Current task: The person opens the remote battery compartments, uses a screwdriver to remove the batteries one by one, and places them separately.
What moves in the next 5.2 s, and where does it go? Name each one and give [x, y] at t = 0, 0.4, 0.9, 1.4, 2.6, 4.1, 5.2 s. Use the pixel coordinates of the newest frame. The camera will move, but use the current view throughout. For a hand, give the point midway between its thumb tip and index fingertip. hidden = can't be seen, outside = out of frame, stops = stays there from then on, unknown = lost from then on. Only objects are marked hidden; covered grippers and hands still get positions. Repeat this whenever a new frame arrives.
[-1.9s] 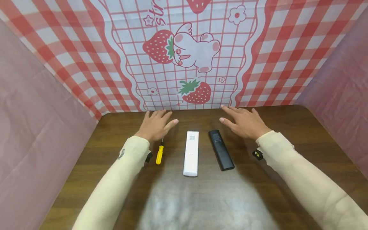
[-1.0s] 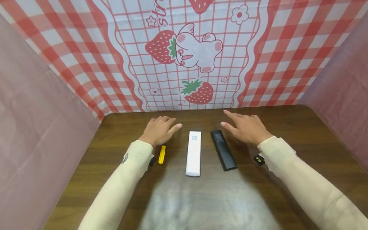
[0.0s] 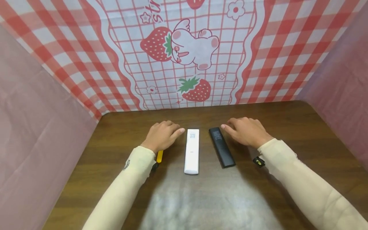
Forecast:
left hand: [185, 128] [190, 131] [192, 134] [196, 137] [213, 148] [221, 161] [217, 158]
right hand: [228, 125] [228, 129] [229, 134] [228, 140] [228, 147] [227, 151] [226, 153]

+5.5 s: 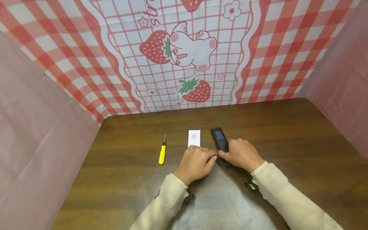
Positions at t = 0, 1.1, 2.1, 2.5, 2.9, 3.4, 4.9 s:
black remote control: [222, 146] [224, 145] [221, 142] [221, 141] [217, 142] stops
left hand: [219, 155] [216, 147] [217, 134] [221, 135] [222, 135] [222, 133] [219, 133]

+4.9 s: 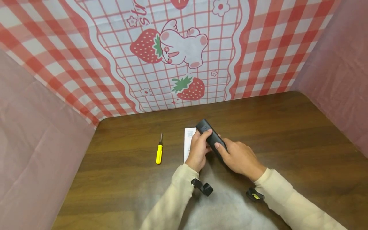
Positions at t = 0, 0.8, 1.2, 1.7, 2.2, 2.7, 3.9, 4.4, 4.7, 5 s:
black battery cover: [221, 147] [221, 150] [221, 154] [220, 157] [221, 158] [220, 159] stops
right hand: [221, 143] [220, 144] [219, 144] [216, 146] [216, 145] stops

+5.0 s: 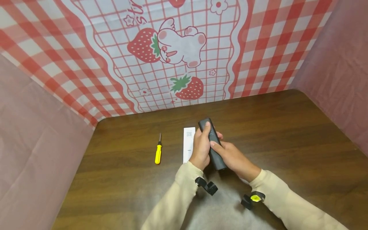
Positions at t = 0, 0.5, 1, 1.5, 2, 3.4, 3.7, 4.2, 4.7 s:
black remote control: [213, 143] [212, 146] [212, 145] [210, 144] [206, 139] [203, 137] stops
black battery cover: [219, 160] [216, 164] [216, 164] [216, 161] [214, 149] [215, 148] [216, 147] [220, 145] [227, 141]
left hand: [214, 124] [212, 125] [213, 125] [210, 124] [202, 121] [195, 121] stops
right hand: [213, 145] [209, 149] [210, 150] [210, 149] [213, 147] [215, 145] [217, 144] [220, 142] [229, 138]

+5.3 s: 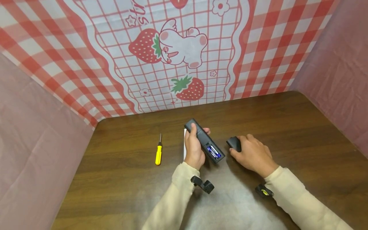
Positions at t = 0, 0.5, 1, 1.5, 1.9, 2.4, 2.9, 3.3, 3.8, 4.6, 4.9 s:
black remote control: [205, 140] [205, 141] [205, 142] [206, 143] [207, 143] [208, 144] [211, 145] [213, 146] stops
black battery cover: [234, 144] [236, 145] [237, 146] [238, 146] [238, 145] [240, 146] [242, 147] stops
left hand: [198, 123] [199, 124] [200, 124] [201, 125] [202, 125] [205, 125] [208, 125] [213, 124] stops
right hand: [237, 143] [240, 146] [241, 147] [241, 147] [238, 141] [227, 141] [222, 142] [221, 143] [218, 142] [213, 139] [213, 140]

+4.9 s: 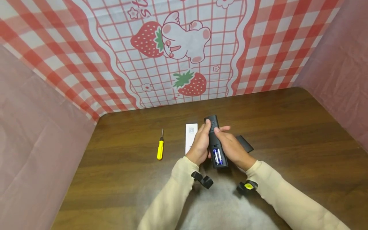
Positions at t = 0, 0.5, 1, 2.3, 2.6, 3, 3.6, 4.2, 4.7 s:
black remote control: [216, 141] [216, 140] [220, 138] [223, 137] [222, 138] [221, 139] [221, 139] [220, 140] [218, 142]
left hand: [216, 121] [217, 121] [212, 122] [204, 129] [202, 135] [198, 139] [189, 142] [177, 137] [168, 138]
right hand: [215, 135] [215, 133] [219, 132] [221, 131] [220, 132] [219, 132] [219, 133] [218, 133] [216, 135]

